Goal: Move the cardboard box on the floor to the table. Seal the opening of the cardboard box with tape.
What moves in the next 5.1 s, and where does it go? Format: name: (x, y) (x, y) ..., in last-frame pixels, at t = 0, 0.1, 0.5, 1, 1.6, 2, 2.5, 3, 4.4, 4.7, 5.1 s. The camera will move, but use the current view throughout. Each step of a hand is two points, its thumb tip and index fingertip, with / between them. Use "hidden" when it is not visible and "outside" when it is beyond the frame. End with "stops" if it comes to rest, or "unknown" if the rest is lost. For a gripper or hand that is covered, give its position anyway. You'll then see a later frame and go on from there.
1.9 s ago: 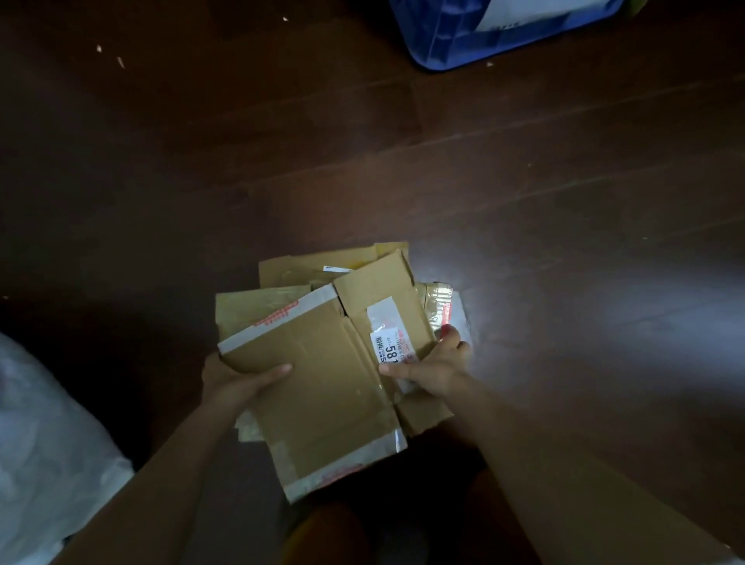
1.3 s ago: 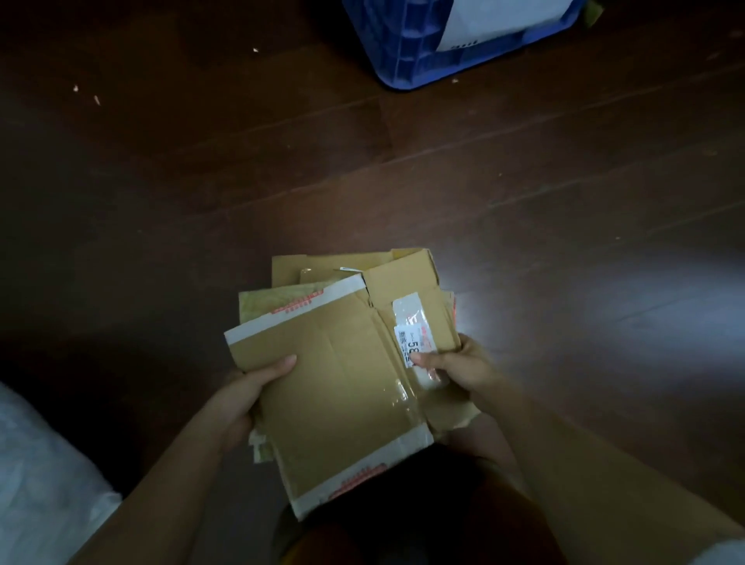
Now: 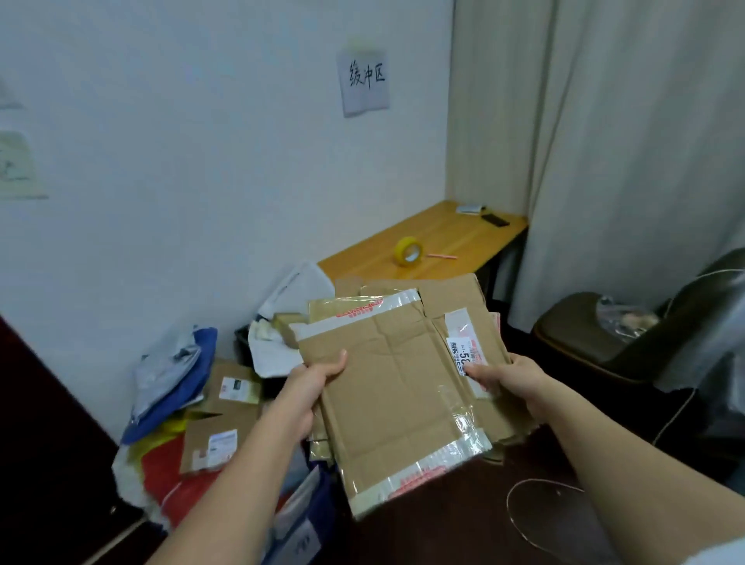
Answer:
cardboard box with white tape: (405, 390) (416, 352) (454, 275) (495, 235) (485, 192) (479, 183) (463, 181) (443, 197) (443, 208) (440, 202) (439, 195)
stack of flattened cardboard boxes: (367, 297) (380, 268) (426, 227) (520, 267) (506, 214) (500, 201) (486, 194) (467, 204) (465, 212) (452, 212) (452, 212)
left hand: (351, 353)/(345, 356) (368, 319)/(362, 323) (417, 261)/(417, 264) (464, 223)/(460, 230) (460, 186)/(454, 196) (455, 179)/(450, 190) (442, 179)/(437, 189) (423, 199)/(422, 211) (438, 218)/(424, 221) (435, 214)/(423, 221) (430, 207)/(420, 215)
right hand: (463, 369)/(477, 366) (470, 335)/(483, 334) (499, 269)/(509, 278) (530, 232)/(530, 244) (511, 188)/(512, 198) (500, 180)/(500, 185) (478, 178)/(478, 184) (454, 193)/(457, 196) (453, 209)/(450, 211) (452, 201)/(447, 202) (451, 191)/(446, 195)

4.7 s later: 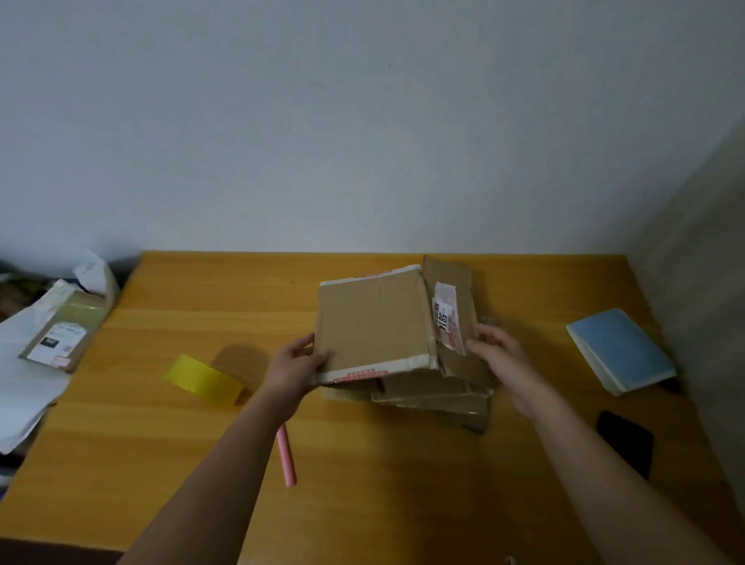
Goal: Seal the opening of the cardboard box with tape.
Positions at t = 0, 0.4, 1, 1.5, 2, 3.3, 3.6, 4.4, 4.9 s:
cardboard box with white tape: (396, 326) (362, 322) (337, 323) (325, 291) (306, 283) (356, 425) (360, 433) (369, 453) (366, 461)
left hand: (328, 353)/(313, 337) (284, 343)/(280, 328) (259, 359)/(269, 348) (246, 332)/(255, 327) (188, 289)/(209, 304) (302, 459)/(308, 411) (299, 450)/(293, 457) (312, 471)/(295, 437) (313, 476)/(308, 407)
right hand: (465, 340)/(469, 323) (432, 334)/(441, 319) (410, 411)/(415, 406) (403, 327)/(430, 294) (376, 295)/(371, 302) (363, 516)/(406, 418) (385, 496)/(392, 429) (411, 496)/(430, 462) (406, 502)/(417, 461)

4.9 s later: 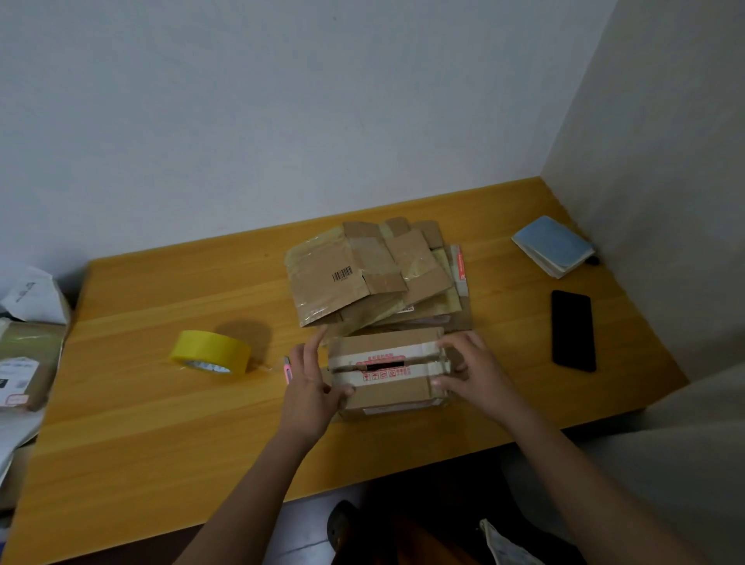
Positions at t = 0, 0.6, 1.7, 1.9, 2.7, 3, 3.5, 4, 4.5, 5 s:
yellow tape roll: (211, 352) (211, 352) (211, 352) (211, 352) (217, 351) (223, 349) (226, 338) (176, 324) (179, 313) (251, 298)
left hand: (350, 388)/(331, 330) (349, 371)/(346, 362) (327, 367)/(320, 363) (270, 373)/(269, 371) (190, 369)/(185, 357) (200, 356)/(198, 362) (213, 352)/(208, 356) (180, 343)/(180, 342) (176, 334)/(168, 321) (232, 316)/(225, 283)
right hand: (433, 380)/(434, 345) (428, 360)/(431, 356) (422, 348)/(415, 316) (384, 336)/(376, 317) (256, 372)/(257, 348) (272, 375)/(267, 353) (275, 373)/(269, 375) (249, 348)/(245, 352) (244, 317)/(235, 304) (350, 291)/(381, 272)

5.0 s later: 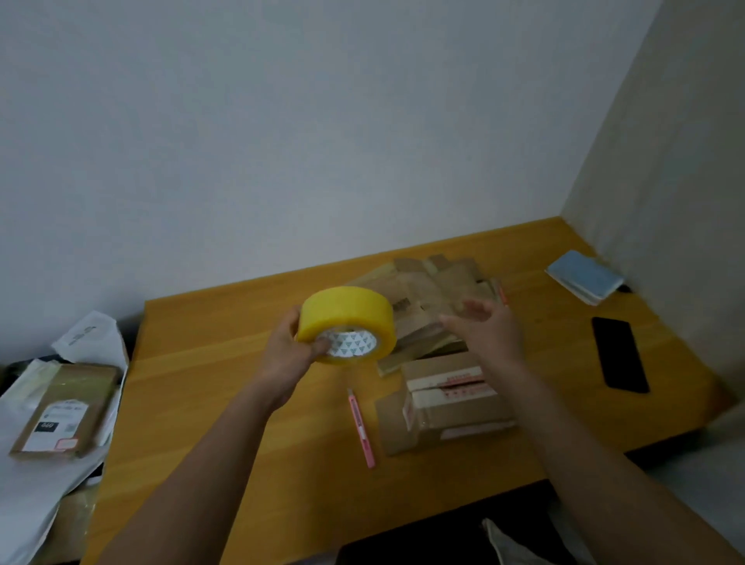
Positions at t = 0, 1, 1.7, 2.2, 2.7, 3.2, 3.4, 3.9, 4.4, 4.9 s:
cardboard box with white tape: (454, 398) (454, 398) (454, 398) (454, 398) (454, 398) (454, 398) (454, 398) (476, 405) stops
yellow tape roll: (346, 325) (457, 363) (451, 378) (461, 372) (461, 374) (459, 374) (461, 372) (477, 364) (472, 363) (498, 356)
left hand: (330, 341)/(323, 312) (444, 376)/(445, 335) (456, 402)/(440, 358) (451, 400)/(443, 356) (451, 401)/(443, 354) (449, 406)/(435, 359) (453, 405)/(434, 358) (477, 400)/(444, 354) (467, 399)/(440, 353) (487, 383)/(471, 331)
right hand: (442, 315)/(463, 298) (536, 367)/(549, 357) (528, 376)/(539, 374) (538, 376)/(547, 378) (533, 381)/(544, 383) (533, 379)/(534, 379) (528, 375)/(518, 376) (518, 367)/(518, 355) (515, 368)/(510, 351) (510, 380)/(504, 346)

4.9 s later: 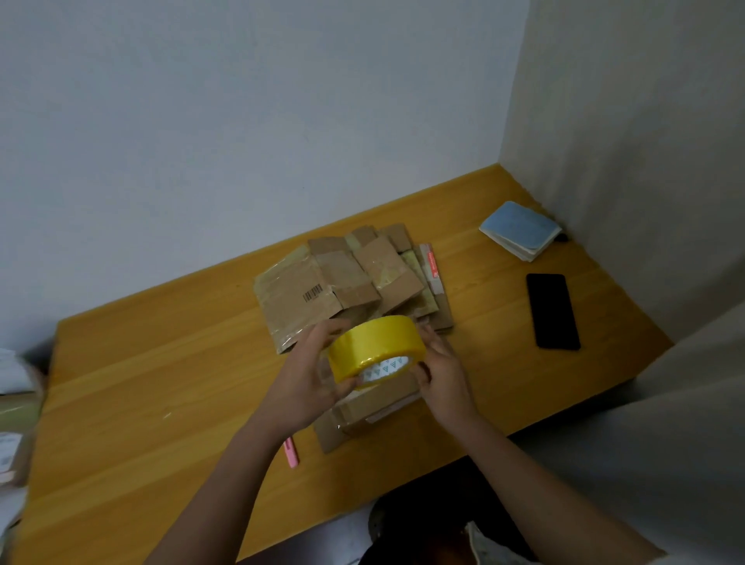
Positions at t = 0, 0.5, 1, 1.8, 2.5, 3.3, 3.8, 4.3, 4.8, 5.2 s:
cardboard box with white tape: (378, 394) (383, 381) (378, 386) (371, 382) (367, 380) (356, 379) (353, 378) (383, 357) stops
yellow tape roll: (376, 351) (334, 364) (345, 366) (297, 390) (282, 407) (275, 427) (280, 434) (331, 443) stops
left hand: (366, 381)/(351, 325) (323, 382)/(316, 323) (339, 381)/(336, 323) (289, 408)/(292, 349) (268, 427)/(271, 369) (278, 456)/(271, 402) (275, 422)/(275, 392) (332, 406)/(330, 398) (333, 402)/(332, 398) (334, 400)/(339, 405)
right hand: (416, 363)/(408, 327) (415, 360)/(405, 335) (389, 396)/(397, 350) (376, 418)/(392, 340) (362, 422)/(369, 344) (304, 449)/(327, 372) (316, 419)/(341, 386) (371, 395)/(374, 354) (348, 381)/(370, 363) (352, 384)/(376, 353)

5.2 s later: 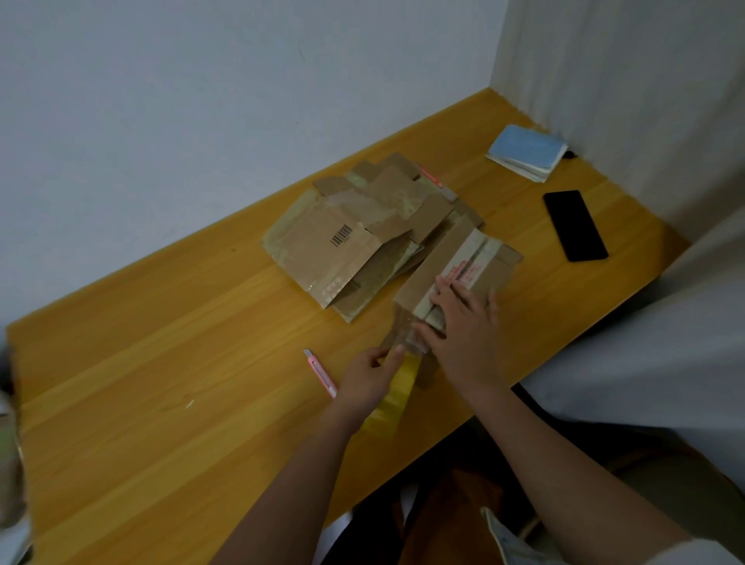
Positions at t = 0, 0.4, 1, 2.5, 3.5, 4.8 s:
cardboard box with white tape: (456, 282) (444, 292) stops
yellow tape roll: (391, 394) (397, 384) (413, 362) (357, 408) (358, 412) (255, 439)
pink utility knife: (321, 373) (321, 373) (331, 389) (430, 326) (438, 384) (327, 387)
left hand: (402, 341)/(399, 349) (399, 400)/(386, 375) (252, 435)/(252, 428) (373, 359)/(363, 350) (375, 357)/(379, 364) (249, 396)/(257, 398)
right hand: (415, 322)/(434, 286) (379, 308)/(376, 293) (323, 384)/(328, 369) (408, 341)/(417, 317) (419, 372)/(420, 366) (339, 385)/(316, 364)

